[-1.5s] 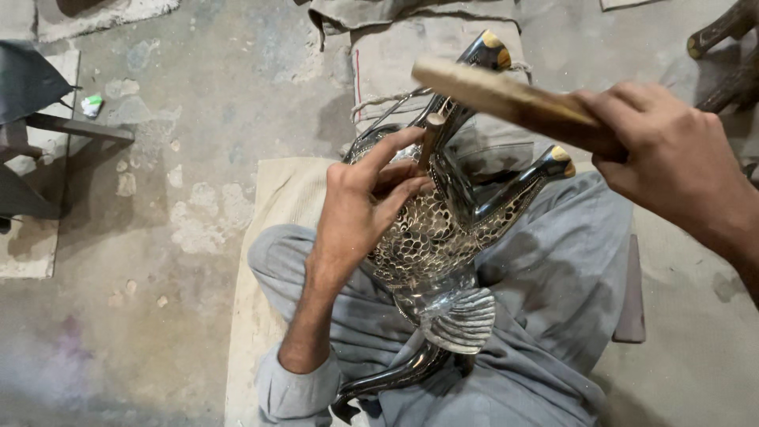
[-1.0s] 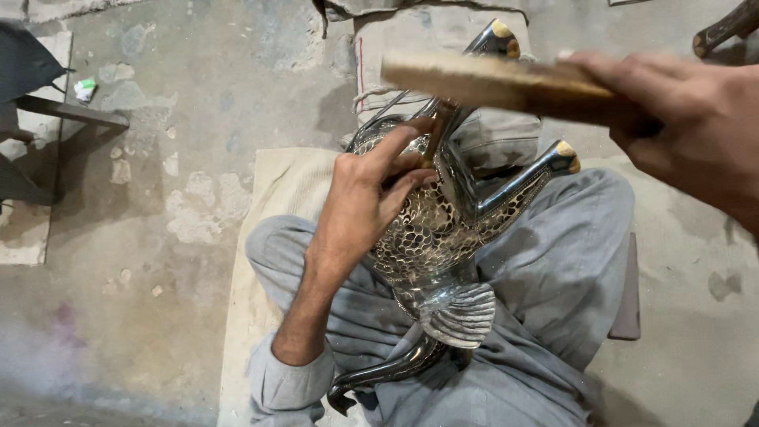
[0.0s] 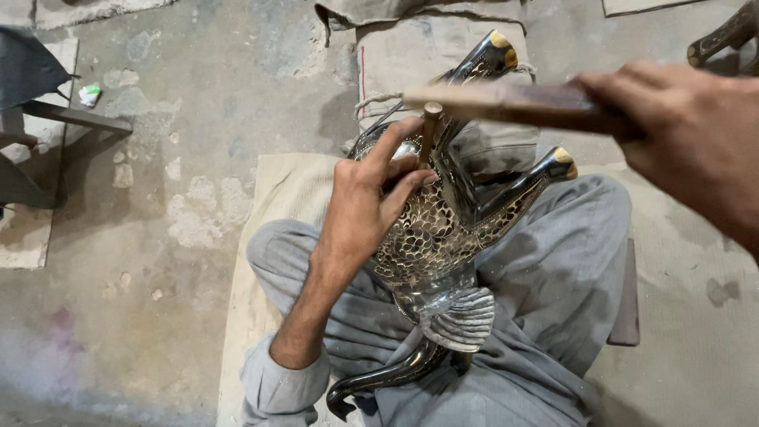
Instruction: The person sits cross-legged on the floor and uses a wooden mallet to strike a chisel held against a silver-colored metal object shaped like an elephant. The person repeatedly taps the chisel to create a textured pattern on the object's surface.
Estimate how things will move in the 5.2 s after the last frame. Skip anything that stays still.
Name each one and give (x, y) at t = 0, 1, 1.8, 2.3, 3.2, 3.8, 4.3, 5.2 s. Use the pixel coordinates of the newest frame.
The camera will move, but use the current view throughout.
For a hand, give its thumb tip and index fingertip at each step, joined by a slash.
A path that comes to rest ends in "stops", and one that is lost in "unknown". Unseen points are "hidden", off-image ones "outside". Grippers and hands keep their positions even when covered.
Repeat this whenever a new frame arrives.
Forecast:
wooden stick mallet: (528, 107) (592, 64) (549, 102) (540, 99) (610, 76) (524, 113) (579, 121) (538, 140)
small metal chisel: (428, 136) (432, 131) (434, 133) (435, 131) (443, 132) (438, 137) (453, 154) (455, 158)
left hand: (427, 173)/(421, 119) (429, 168)/(424, 116) (427, 166)/(424, 112) (426, 166)/(425, 113) (431, 171)/(431, 116) (430, 171)/(431, 115) (437, 190)/(448, 137) (440, 186)/(450, 135)
right hand: (603, 126)/(592, 80) (613, 126)/(607, 75) (629, 144)/(606, 81) (616, 147)/(596, 84) (568, 143)/(575, 83) (610, 160)/(588, 112) (563, 212)/(581, 162) (609, 192)/(608, 144)

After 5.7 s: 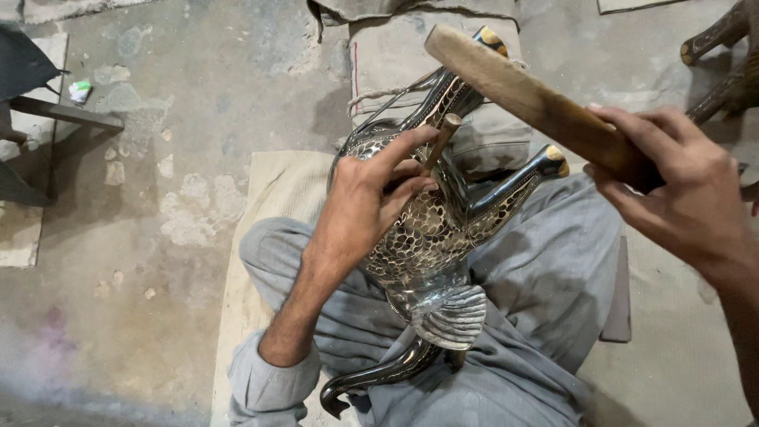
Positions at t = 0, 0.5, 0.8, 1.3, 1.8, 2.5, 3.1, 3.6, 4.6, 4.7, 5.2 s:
wooden stick mallet: (546, 109) (597, 84) (637, 78) (626, 87) (627, 92) (575, 124) (605, 166) (666, 267) (614, 226) (584, 217) (574, 232)
small metal chisel: (440, 145) (438, 145) (439, 143) (441, 141) (444, 140) (447, 143) (304, 161) (201, 261) (417, 174) (424, 159) (459, 198)
left hand: (429, 182)/(431, 129) (429, 182)/(430, 129) (430, 181)/(431, 129) (429, 178)/(434, 126) (429, 178)/(435, 126) (430, 182)/(437, 130) (335, 173)/(306, 140) (210, 250)/(217, 250) (415, 202)/(428, 139) (422, 196)/(431, 125) (436, 213)/(478, 174)
right hand: (595, 176)/(599, 111) (614, 157)/(622, 92) (610, 162)/(622, 98) (609, 168)/(623, 103) (611, 170)/(628, 107) (616, 179)/(617, 128) (605, 234)/(615, 195) (577, 279)/(596, 272) (540, 271)/(546, 275) (536, 278)/(544, 272) (518, 289)/(540, 272)

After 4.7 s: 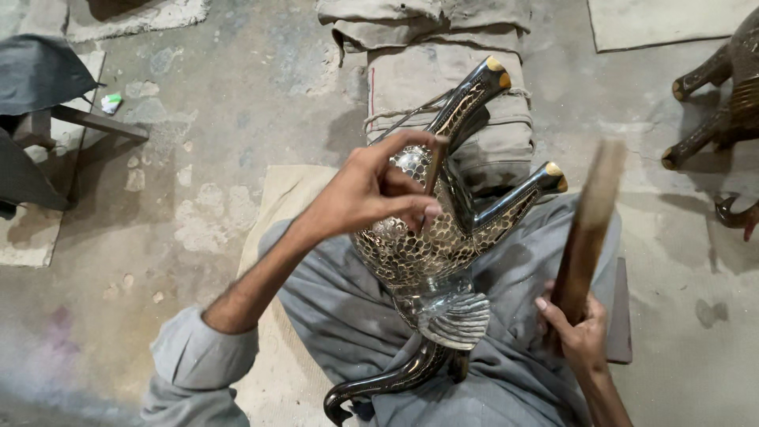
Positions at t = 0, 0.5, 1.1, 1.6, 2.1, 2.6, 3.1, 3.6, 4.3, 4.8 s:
wooden stick mallet: (585, 241) (575, 254) (572, 230) (544, 261) (537, 258) (530, 252) (605, 233) (571, 221) (656, 198) (651, 199)
small metal chisel: (432, 176) (464, 214) (474, 225) (475, 225) (480, 237) (476, 237) (466, 202) (471, 216) stops
left hand: (429, 210)/(439, 144) (441, 228)/(482, 192) (448, 241)/(487, 214) (443, 242)/(487, 214) (446, 227)/(491, 226) (442, 227)/(485, 225) (440, 223)/(468, 188) (440, 233)/(473, 206) (441, 234)/(475, 202) (445, 234)/(478, 198)
right hand: (538, 299)/(546, 293) (520, 309)/(542, 293) (522, 304)/(546, 283) (527, 302)/(543, 296) (517, 299)/(532, 303) (513, 298)/(531, 297) (532, 302)/(559, 279) (543, 284)/(570, 265) (568, 267)/(586, 245) (559, 272)/(576, 248)

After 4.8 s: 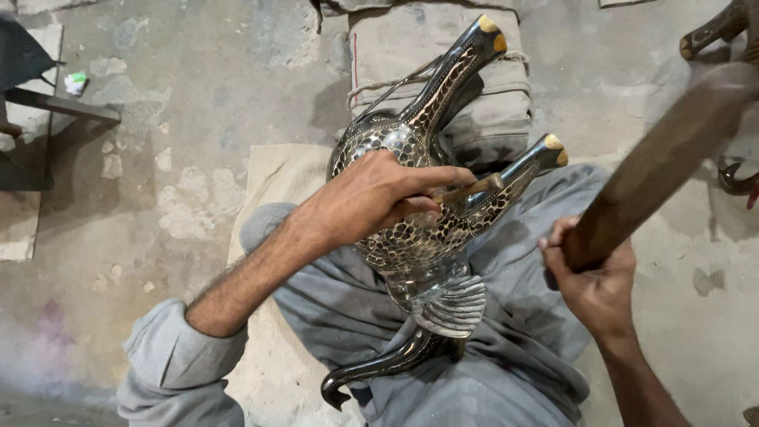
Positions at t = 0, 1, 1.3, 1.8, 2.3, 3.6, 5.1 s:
wooden stick mallet: (652, 168) (641, 175) (543, 201) (542, 203) (545, 209) (602, 191) (644, 269)
small metal chisel: (468, 190) (473, 191) (469, 193) (470, 197) (470, 197) (474, 201) (484, 220)
left hand: (439, 213)/(472, 174) (442, 215)/(473, 181) (443, 214)/(476, 180) (443, 217)/(477, 184) (439, 217)/(478, 187) (440, 219)/(479, 191) (448, 210)/(494, 206)
right hand: (555, 247)/(573, 222) (560, 249)/(572, 227) (556, 251)/(568, 225) (556, 254)/(566, 231) (557, 263)/(566, 235) (529, 273)/(558, 245) (533, 279)/(546, 274)

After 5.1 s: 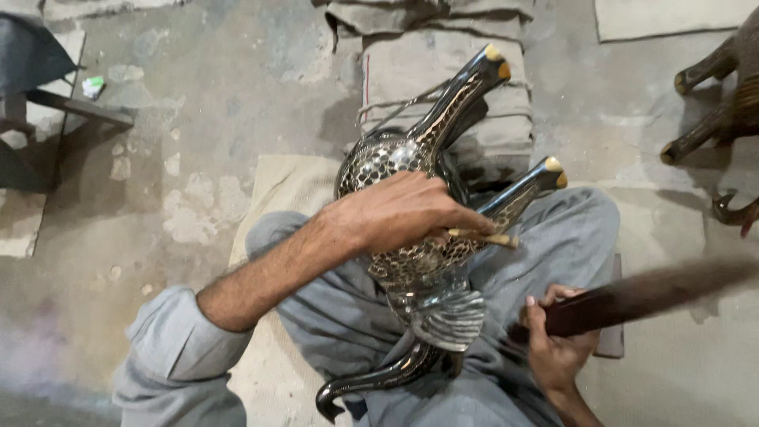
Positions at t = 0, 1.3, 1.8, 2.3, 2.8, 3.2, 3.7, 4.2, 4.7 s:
wooden stick mallet: (640, 294) (577, 217) (548, 233) (549, 231) (551, 231) (628, 224) (592, 252) (574, 257) (550, 247)
small metal chisel: (484, 237) (472, 211) (468, 213) (471, 213) (475, 212) (478, 211) (478, 214) stops
left hand: (450, 226)/(494, 224) (443, 230)/(479, 197) (441, 234)/(477, 196) (445, 235)/(480, 197) (446, 232)/(480, 198) (448, 231)/(481, 197) (448, 231)/(479, 204) (448, 233)/(481, 208) (447, 237)/(486, 210)
right hand: (531, 300)/(544, 295) (548, 281)/(585, 247) (567, 278)/(585, 242) (560, 278)/(579, 245) (557, 279)/(570, 249) (558, 279)/(579, 253) (555, 282)/(575, 257) (552, 287)/(572, 261) (550, 292)/(559, 273)

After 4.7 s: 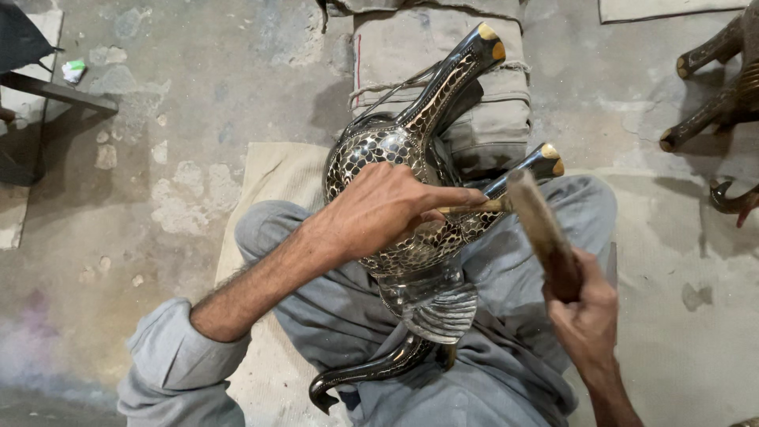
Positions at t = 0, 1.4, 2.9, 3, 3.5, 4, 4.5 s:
wooden stick mallet: (546, 235) (603, 259) (613, 149) (538, 181) (542, 188) (543, 190) (543, 195)
small metal chisel: (473, 208) (467, 171) (461, 174) (462, 175) (463, 176) (464, 179) (465, 182)
left hand: (442, 226)/(482, 198) (436, 202)/(462, 155) (433, 205)/(456, 160) (433, 205)/(457, 159) (436, 205)/(462, 158) (438, 206)/(467, 161) (439, 205)/(469, 168)
right hand: (545, 280)/(554, 262) (526, 293)/(536, 287) (569, 235)/(594, 188) (569, 242)/(585, 191) (565, 247)/(582, 197) (565, 251)/(582, 200) (562, 257)/(582, 210)

